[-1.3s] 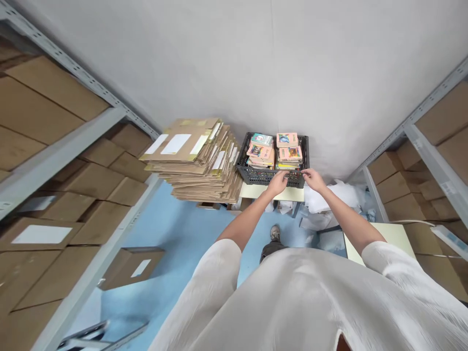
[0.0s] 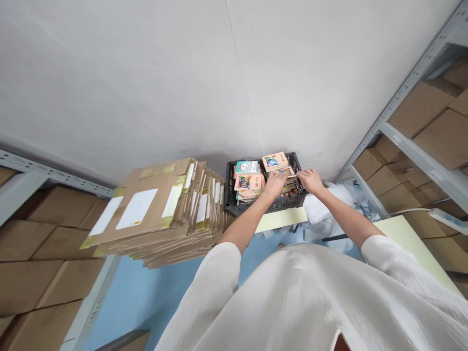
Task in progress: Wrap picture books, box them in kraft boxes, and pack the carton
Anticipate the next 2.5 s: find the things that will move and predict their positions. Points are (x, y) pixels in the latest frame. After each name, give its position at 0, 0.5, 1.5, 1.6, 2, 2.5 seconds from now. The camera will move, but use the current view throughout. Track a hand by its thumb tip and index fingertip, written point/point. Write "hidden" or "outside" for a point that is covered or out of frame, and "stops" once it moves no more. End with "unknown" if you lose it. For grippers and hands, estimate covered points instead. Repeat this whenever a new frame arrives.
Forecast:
small pink picture book: (290, 174) (360, 202) (402, 245) (395, 247) (390, 245) (389, 247)
left hand: (282, 181)/(287, 177) (346, 199)/(349, 200) (379, 236)/(383, 244) (374, 238)/(379, 245) (370, 244)/(375, 249) unknown
right hand: (300, 177)/(295, 175) (364, 205)/(358, 202) unknown

